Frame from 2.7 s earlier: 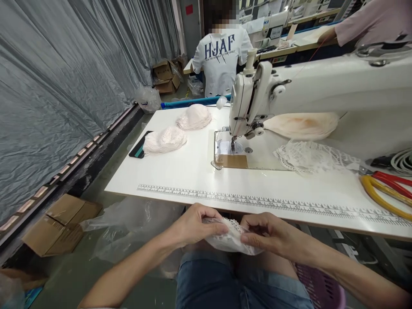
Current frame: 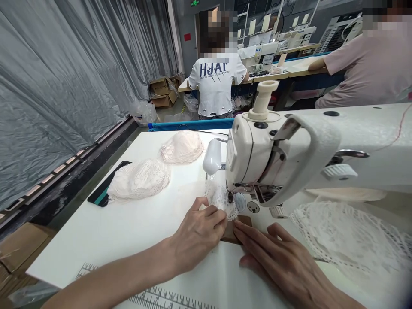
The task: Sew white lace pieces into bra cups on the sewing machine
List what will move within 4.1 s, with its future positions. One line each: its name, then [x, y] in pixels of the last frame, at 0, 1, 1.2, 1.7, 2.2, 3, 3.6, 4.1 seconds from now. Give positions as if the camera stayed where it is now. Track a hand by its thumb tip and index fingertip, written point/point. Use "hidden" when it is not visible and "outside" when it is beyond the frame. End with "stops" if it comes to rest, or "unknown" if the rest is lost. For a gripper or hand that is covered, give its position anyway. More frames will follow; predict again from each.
white lace bra cup piece: [220, 202] [216, 193] [214, 205] [180, 282] outside hidden outside outside
left hand: [218, 222]/[227, 227] [222, 211]/[224, 209] [233, 245]/[224, 236] outside/[181, 289] outside outside outside outside
right hand: [247, 249]/[236, 235] [247, 247]/[235, 226] [252, 248]/[241, 240] outside outside unknown

